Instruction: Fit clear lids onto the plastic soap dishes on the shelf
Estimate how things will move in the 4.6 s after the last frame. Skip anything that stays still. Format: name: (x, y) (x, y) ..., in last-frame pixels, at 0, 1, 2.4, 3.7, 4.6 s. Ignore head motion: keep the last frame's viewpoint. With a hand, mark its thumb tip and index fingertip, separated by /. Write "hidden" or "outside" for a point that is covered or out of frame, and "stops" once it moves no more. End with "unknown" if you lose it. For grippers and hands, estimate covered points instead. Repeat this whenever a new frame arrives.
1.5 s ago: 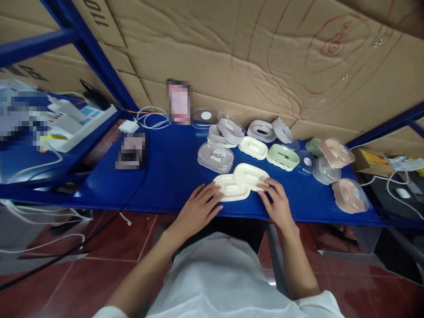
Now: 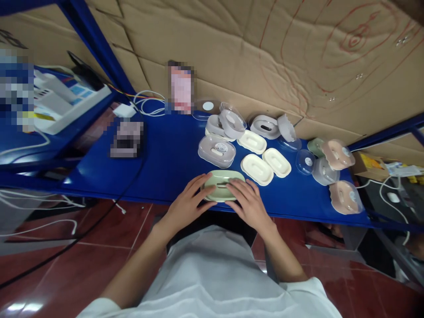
cream soap dish tray: (277, 163) (277, 163) (277, 163) (277, 163) (285, 159)
green soap dish: (223, 185) (222, 188) (193, 172) (184, 158) (184, 158)
lilac-grey soap dish: (233, 124) (233, 124) (233, 124) (226, 177) (227, 180)
clear lid with sticker: hidden (252, 145) (193, 168) (184, 154) (184, 154)
left hand: (214, 202)/(218, 189) (215, 201)/(216, 189) (185, 184)/(177, 174) (217, 196)/(224, 187) (219, 197)/(226, 189)
right hand: (227, 203)/(220, 187) (272, 147)/(266, 137) (244, 190)/(245, 172) (265, 190)/(263, 179) (272, 170)/(279, 159)

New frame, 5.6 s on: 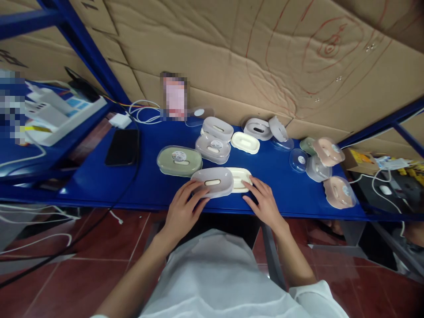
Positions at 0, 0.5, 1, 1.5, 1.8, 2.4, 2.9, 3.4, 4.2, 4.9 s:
cream soap dish tray: (238, 179) (244, 167) (244, 167) (244, 167) (244, 167) (244, 167) (244, 167) (247, 163) (241, 171) hidden
green soap dish: (180, 162) (180, 162) (180, 162) (180, 162) (180, 162) (180, 162) (179, 160) (180, 145) stops
lilac-grey soap dish: (212, 182) (205, 192) (235, 191) (236, 192) (235, 193) (235, 194) (278, 182) (290, 166) stops
lilac-grey soap dish: (217, 128) (217, 128) (217, 128) (217, 128) (217, 128) (217, 128) (217, 128) (217, 128) (235, 136) (234, 176)
clear lid with sticker: (180, 158) (180, 158) (180, 158) (180, 158) (180, 158) (180, 158) (179, 157) (180, 141) stops
clear lid with sticker: (299, 160) (300, 159) (284, 164) (237, 189) (236, 191) (237, 191) (279, 180) (291, 165) stops
left hand: (205, 199)/(210, 190) (197, 209)/(203, 202) (226, 206)/(230, 201) (224, 205)/(231, 189) (224, 206)/(232, 192) (226, 203)/(234, 191) (186, 182)/(184, 168) (215, 189)/(220, 172) (218, 198)/(225, 183) (223, 195)/(230, 184)
right hand: (246, 196)/(243, 181) (278, 166)/(283, 157) (286, 174)/(290, 166) (247, 207)/(243, 192) (244, 210)/(246, 197) (243, 209)/(243, 193) (277, 196)/(284, 182) (250, 180)/(246, 169) (245, 159)/(242, 150) (244, 195)/(239, 187)

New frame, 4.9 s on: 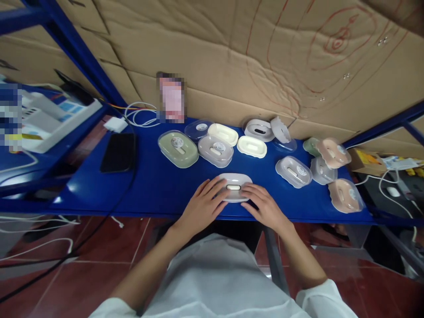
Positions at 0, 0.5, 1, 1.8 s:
lilac-grey soap dish: (234, 187) (215, 185) (214, 185) (222, 186)
clear lid with sticker: (198, 129) (198, 129) (194, 120) (221, 184)
left hand: (224, 201)/(231, 190) (207, 201)/(214, 192) (208, 200)/(215, 191) (211, 203)/(211, 183)
right hand: (245, 201)/(240, 193) (217, 135)/(203, 125) (211, 130)/(214, 122) (233, 197)/(226, 180)

